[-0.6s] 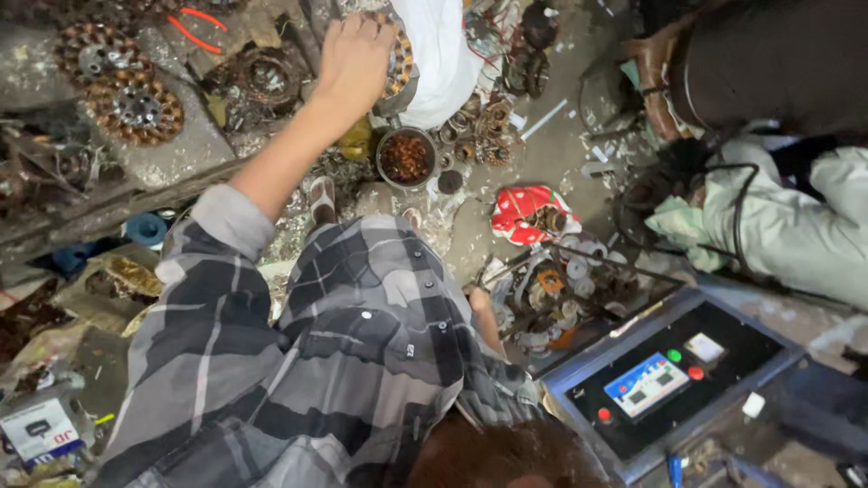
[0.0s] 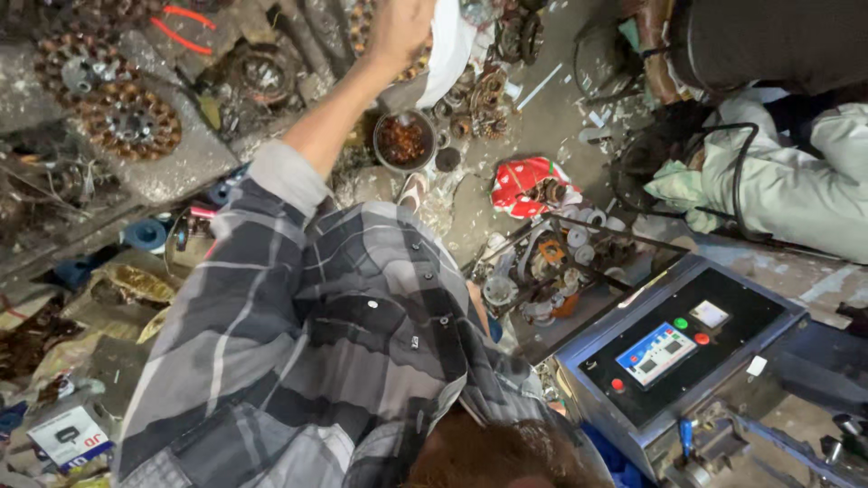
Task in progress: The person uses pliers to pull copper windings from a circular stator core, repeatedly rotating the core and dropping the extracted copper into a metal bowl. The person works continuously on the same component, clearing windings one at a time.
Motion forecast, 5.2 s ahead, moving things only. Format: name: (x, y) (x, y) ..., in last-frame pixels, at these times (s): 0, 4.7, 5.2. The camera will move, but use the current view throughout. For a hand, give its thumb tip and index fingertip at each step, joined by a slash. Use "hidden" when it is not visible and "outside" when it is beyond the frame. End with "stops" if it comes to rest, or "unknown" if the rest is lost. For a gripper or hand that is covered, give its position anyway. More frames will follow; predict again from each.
circular stator core with copper windings: (391, 35) (390, 64) (394, 71)
left hand: outside/(422, 9) (410, 9)/(403, 9) (405, 18)/(400, 23)
right hand: (475, 249)/(479, 248) (438, 156)/(441, 159) (428, 165)/(434, 164)

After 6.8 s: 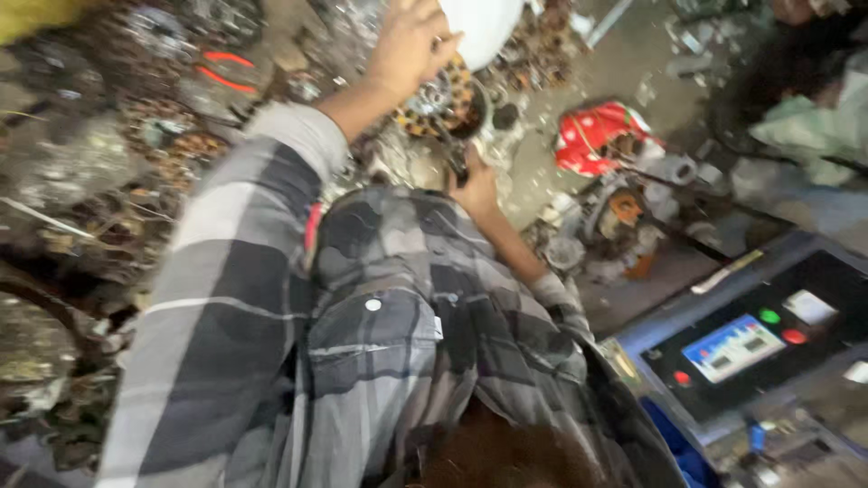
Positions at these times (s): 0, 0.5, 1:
circular stator core with copper windings: (433, 92) (434, 74) hidden
pliers with black and red handles: (456, 157) (504, 183) (494, 142)
left hand: (453, 32)/(434, 30) (434, 17)/(422, 18) unknown
right hand: (447, 161)/(460, 139) (482, 197)/(488, 191) (487, 177)/(489, 179)

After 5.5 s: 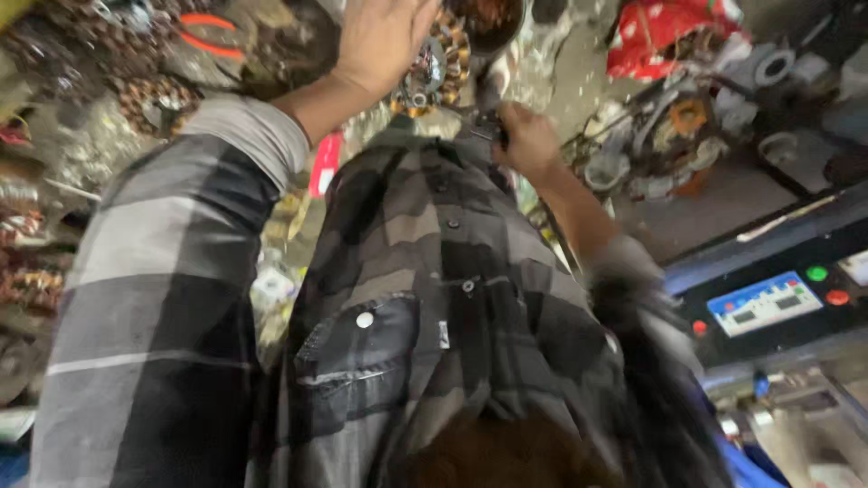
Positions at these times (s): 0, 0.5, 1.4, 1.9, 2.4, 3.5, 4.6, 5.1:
circular stator core with copper windings: (423, 65) (411, 85) hidden hidden hidden hidden (440, 83) (447, 64)
pliers with black and red handles: (481, 127) (538, 166) (508, 175) (483, 145) (486, 133) (519, 151) (499, 155) (506, 150)
left hand: (433, 19)/(423, 12) (404, 18)/(392, 12) unknown
right hand: (482, 152)/(484, 125) (518, 162)/(516, 156) (500, 185)/(508, 169) (490, 176)/(497, 163) (483, 152)/(494, 128) (512, 190)/(517, 182) (493, 182)/(504, 158) (494, 173)/(503, 150)

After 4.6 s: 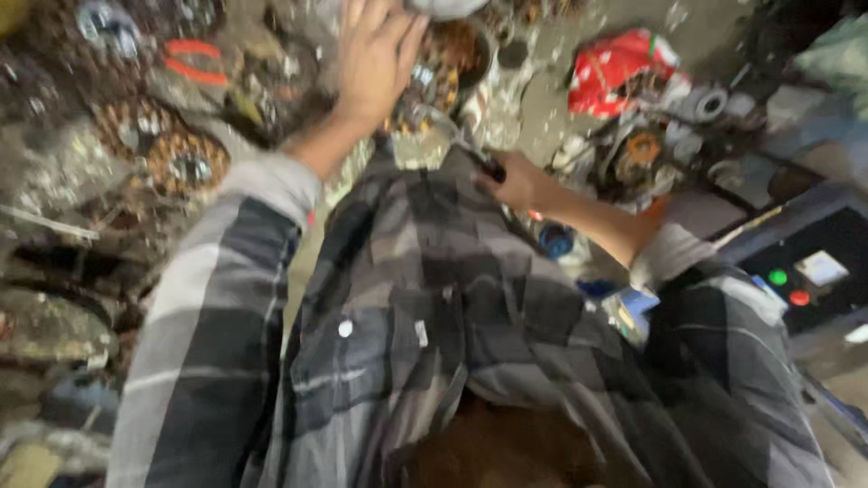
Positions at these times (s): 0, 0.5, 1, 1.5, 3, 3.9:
circular stator core with copper windings: (414, 81) (418, 65) (410, 106) (412, 93) (433, 76) (424, 53)
pliers with black and red handles: (476, 155) (482, 149) (478, 167) (478, 170) (428, 172) (424, 164)
left hand: (416, 30)/(403, 34) (427, 23)/(415, 23) (419, 46)/(411, 41) (414, 33)/(404, 26) (425, 100)/(414, 85) (433, 99)/(428, 88)
right hand: (473, 179)/(481, 158) (473, 171)/(479, 150) (481, 200)/(484, 183) (464, 200)/(464, 175) (431, 211)/(404, 178) (433, 175)/(410, 172)

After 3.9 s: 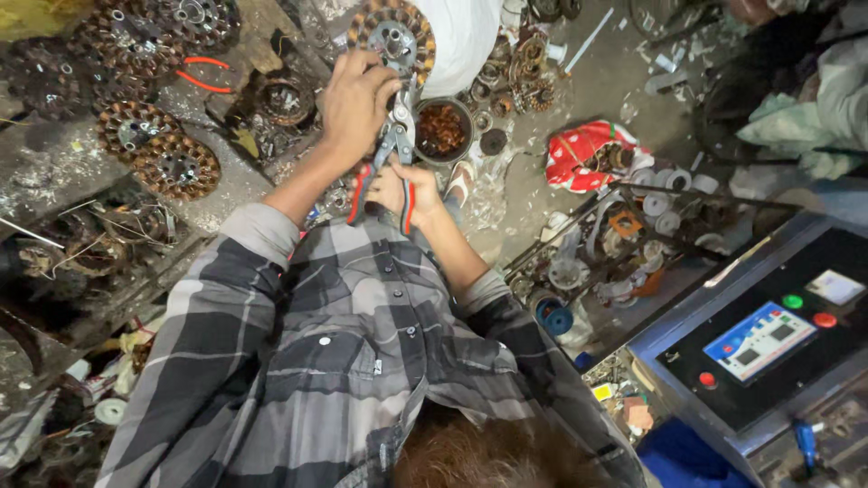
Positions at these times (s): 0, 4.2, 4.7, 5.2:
circular stator core with copper windings: (391, 43) hidden (387, 113) (386, 119)
pliers with black and red handles: (392, 152) (446, 171) (449, 187) (449, 185)
right hand: (399, 162)/(379, 159) (456, 182)/(460, 174) (441, 213)/(446, 188) (438, 215)/(444, 200)

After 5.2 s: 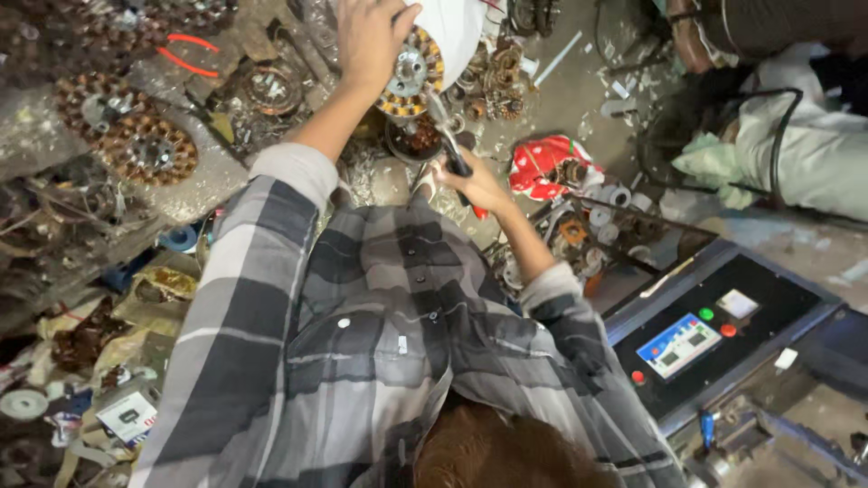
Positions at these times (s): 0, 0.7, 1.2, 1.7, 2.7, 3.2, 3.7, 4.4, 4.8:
pliers with black and red handles: (452, 149) (462, 164) (463, 140) (458, 138) (448, 144) (501, 153) (467, 150) (459, 136) (456, 144)
left hand: (419, 6)/(408, 0) (400, 0)/(386, 2) (404, 12)/(397, 10) (409, 22)/(401, 22) (417, 22)/(412, 17) (387, 14)/(380, 14) (408, 17)/(397, 13) (417, 23)/(409, 21) (417, 32)/(414, 28)
right hand: (439, 178)/(444, 165) (457, 196)/(457, 170) (465, 157)/(464, 156) (466, 166)/(468, 164) (443, 158)/(455, 152) (479, 166)/(489, 154) (466, 170)/(466, 165) (462, 163)/(472, 168) (456, 166)/(464, 164)

